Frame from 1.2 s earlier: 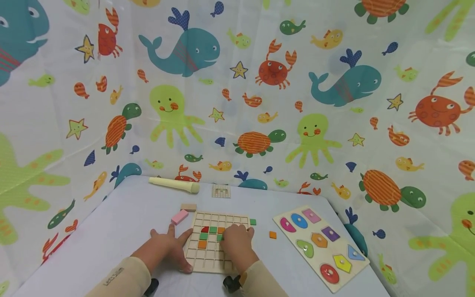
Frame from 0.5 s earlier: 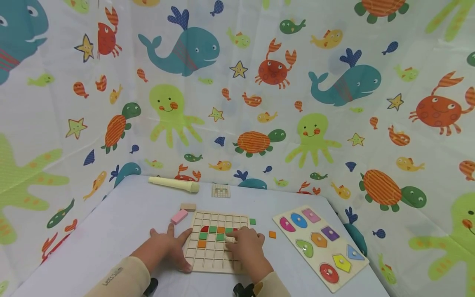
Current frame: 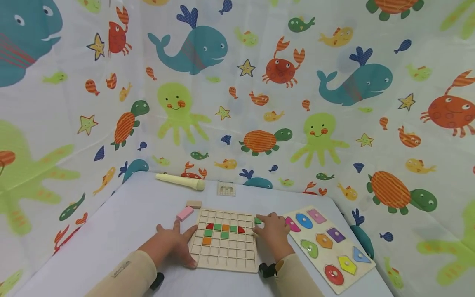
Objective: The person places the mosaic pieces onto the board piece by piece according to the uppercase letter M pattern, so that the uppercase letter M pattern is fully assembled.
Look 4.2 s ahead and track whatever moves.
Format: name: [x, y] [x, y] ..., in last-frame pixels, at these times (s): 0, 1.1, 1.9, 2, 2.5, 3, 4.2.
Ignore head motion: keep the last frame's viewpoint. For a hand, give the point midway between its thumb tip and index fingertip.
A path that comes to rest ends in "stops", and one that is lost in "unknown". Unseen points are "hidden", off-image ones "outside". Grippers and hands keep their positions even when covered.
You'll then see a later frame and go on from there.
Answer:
green square mosaic tile: [258, 220] [257, 220] [259, 221] [260, 221] [254, 219] [247, 226] [241, 236]
right hand: [251, 224] [253, 225] [257, 227] [256, 227] [251, 225] [243, 230] [237, 239]

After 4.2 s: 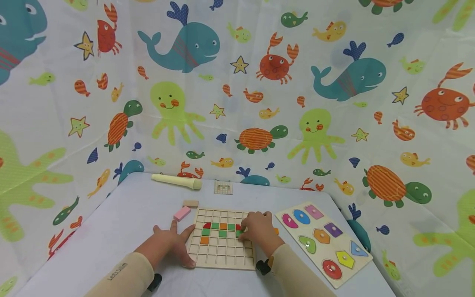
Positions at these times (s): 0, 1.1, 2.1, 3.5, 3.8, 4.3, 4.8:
orange square mosaic tile: [276, 231] [276, 231] hidden [273, 231] [273, 230] [266, 225] [254, 226]
right hand: [235, 238] [235, 239] [266, 225] [270, 236] [269, 236] [263, 230] [249, 230]

